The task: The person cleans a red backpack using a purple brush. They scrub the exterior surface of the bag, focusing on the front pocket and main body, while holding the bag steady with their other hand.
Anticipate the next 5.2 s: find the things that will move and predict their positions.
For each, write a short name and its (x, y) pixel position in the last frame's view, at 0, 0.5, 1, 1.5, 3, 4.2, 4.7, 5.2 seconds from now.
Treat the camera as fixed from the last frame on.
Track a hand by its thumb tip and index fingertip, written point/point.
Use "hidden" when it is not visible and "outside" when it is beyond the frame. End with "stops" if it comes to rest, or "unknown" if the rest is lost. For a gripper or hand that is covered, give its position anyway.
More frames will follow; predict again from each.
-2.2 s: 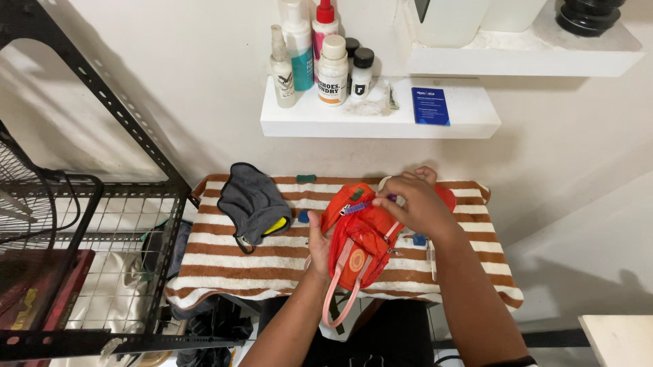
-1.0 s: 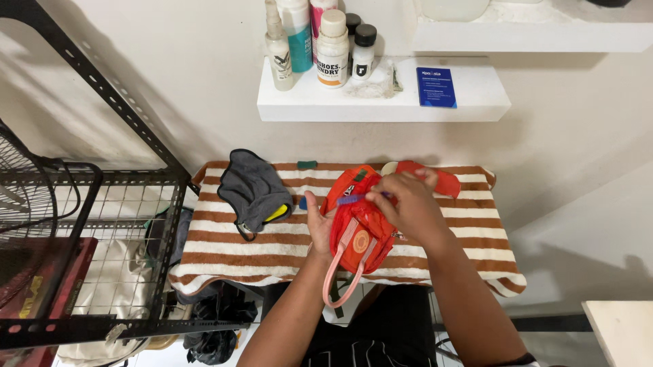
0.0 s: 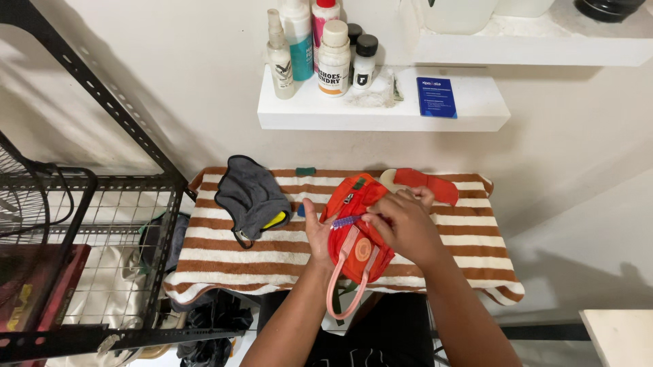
purple toothbrush: (360, 218) (361, 218) (359, 223) (356, 225) (344, 238) (362, 213) (371, 204) (370, 203)
left hand: (304, 206)/(363, 200) (304, 206)/(365, 201) (301, 201)/(360, 201) (303, 204)/(361, 201) (302, 199)/(351, 211) (299, 206)/(356, 201) stops
right hand: (367, 225)/(373, 220) (369, 224)/(376, 221) (365, 230)/(372, 227) (364, 232)/(371, 229) (353, 239)/(359, 236) (370, 220)/(374, 215) (380, 212)/(384, 208) (380, 210)/(384, 208)

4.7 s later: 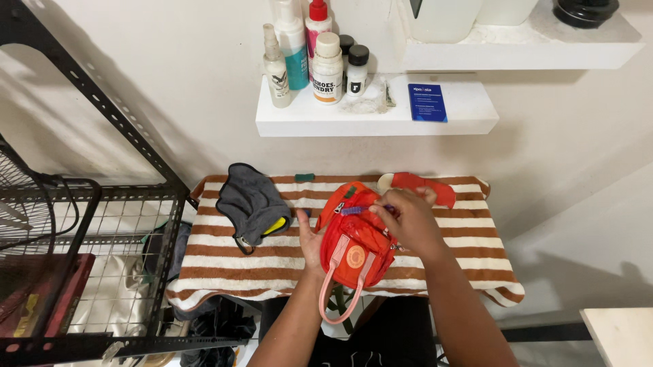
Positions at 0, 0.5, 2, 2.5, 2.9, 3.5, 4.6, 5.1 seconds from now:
small red backpack: (355, 236) (355, 236) (357, 227) (348, 226) (337, 219) (353, 220) stops
purple toothbrush: (367, 209) (366, 208) (415, 203) (405, 210) (399, 208) (366, 215) (371, 219) (369, 222)
left hand: (300, 219)/(351, 210) (301, 217)/(353, 208) (349, 222)/(347, 214) (327, 212)/(332, 209) (313, 208)/(328, 205) (334, 202)/(361, 207) (338, 208)/(363, 211) (339, 208)/(362, 211)
right hand: (376, 217)/(380, 212) (376, 215)/(380, 213) (410, 204)/(417, 207) (402, 217)/(406, 219) (403, 215)/(410, 217) (367, 223)/(379, 221) (376, 224)/(385, 224) (371, 228)/(380, 228)

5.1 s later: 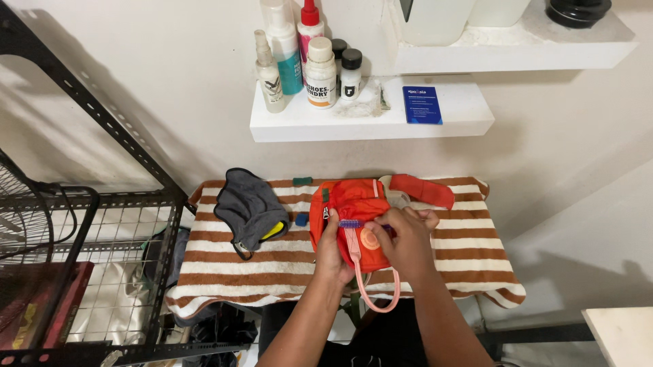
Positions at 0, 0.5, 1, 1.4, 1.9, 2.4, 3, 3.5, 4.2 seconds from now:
purple toothbrush: (365, 224) (368, 223) (374, 217) (368, 216) (376, 206) (372, 206) (364, 217) (372, 211) (372, 211)
left hand: (335, 211)/(359, 213) (332, 209)/(355, 211) (336, 210)/(361, 214) (338, 212)/(358, 214) (351, 218)/(358, 214) (354, 221)/(359, 220) stops
right hand: (367, 230)/(376, 230) (370, 227)/(381, 226) (379, 223)/(389, 223) (368, 221)/(382, 223) (379, 208)/(389, 216) (378, 209)/(388, 214) (371, 220)/(380, 226) (379, 213)/(389, 219) (374, 214)/(386, 217)

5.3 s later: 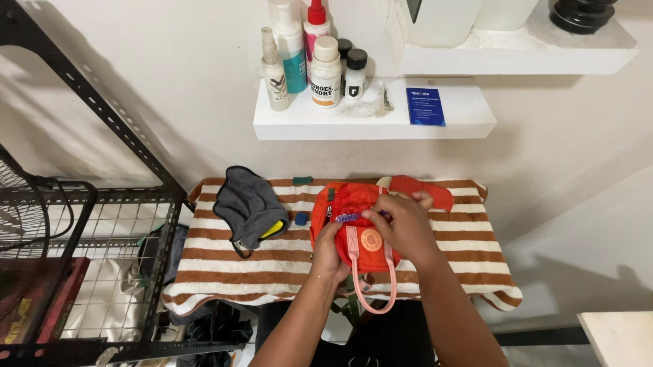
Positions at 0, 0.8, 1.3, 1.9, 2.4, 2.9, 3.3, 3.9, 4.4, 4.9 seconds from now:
purple toothbrush: (362, 215) (369, 206) (365, 213) (372, 207) (377, 211) (373, 217) (373, 214) (377, 208) (383, 212) (381, 214)
left hand: (347, 225)/(349, 224) (350, 220)/(353, 220) (348, 221)/(352, 222) (353, 221)/(358, 222) (359, 225)/(366, 228) (362, 226)/(368, 228) (360, 227)/(364, 226) (351, 227)/(355, 223) (349, 224)/(355, 218) (352, 218)/(356, 214)
right hand: (368, 218)/(376, 219) (374, 209)/(382, 213) (367, 216)/(375, 221) (379, 211)/(388, 216) (384, 214)/(394, 220) (378, 220)/(390, 226) (379, 219)/(389, 224) (380, 211)/(391, 216) (386, 216)/(397, 220) (384, 217)/(394, 223)

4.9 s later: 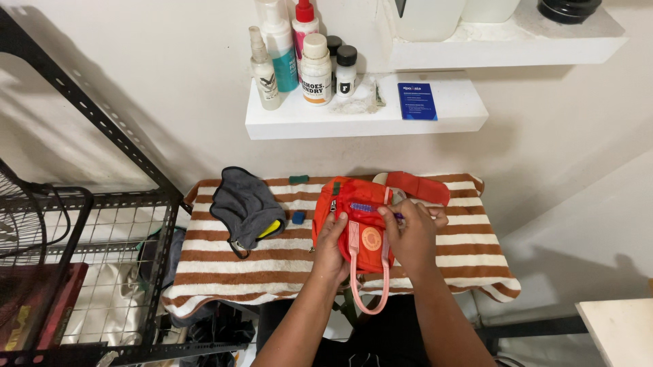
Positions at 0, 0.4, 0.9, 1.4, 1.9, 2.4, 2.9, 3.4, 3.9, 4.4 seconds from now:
small red backpack: (355, 223) (353, 221) (351, 221) (357, 222) (353, 225) (352, 227) (355, 233) stops
purple toothbrush: (377, 210) (370, 208) (361, 212) (369, 207) (408, 206) (405, 211) (371, 198) (365, 214) (369, 212) (371, 200)
left hand: (348, 216)/(351, 211) (348, 212)/(350, 213) (351, 217)/(350, 219) (357, 223)/(357, 219) (345, 222)/(343, 221) (346, 218)/(343, 219) (350, 231)/(346, 220) (346, 254)/(343, 225) stops
right hand: (379, 214)/(389, 219) (371, 212)/(383, 217) (362, 216)/(374, 222) (374, 209)/(385, 216) (411, 212)/(417, 215) (408, 218)/(410, 217) (378, 206)/(387, 203) (371, 219)/(375, 216) (378, 216)/(385, 218) (382, 208)/(389, 210)

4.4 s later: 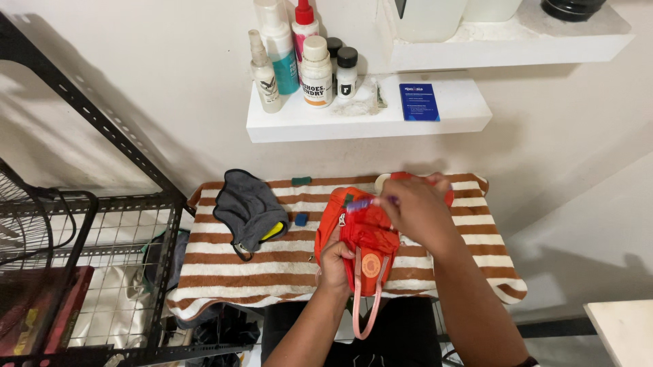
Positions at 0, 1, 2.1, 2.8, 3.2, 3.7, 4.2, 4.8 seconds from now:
purple toothbrush: (372, 202) (371, 204) (367, 196) (357, 225) (365, 213) (361, 225) (358, 229) (363, 219)
left hand: (350, 260)/(349, 229) (334, 259)/(344, 227) (336, 255)/(349, 222) (338, 249)/(345, 219) (339, 249)/(346, 214) (338, 249)/(343, 225) (334, 246)/(344, 220) (334, 253)/(343, 222)
right hand: (383, 210)/(390, 211) (378, 211)/(385, 213) (372, 200)/(381, 206) (363, 231)/(370, 230) (372, 221)/(379, 221) (366, 229)/(372, 229) (365, 234)/(370, 232) (373, 225)/(377, 222)

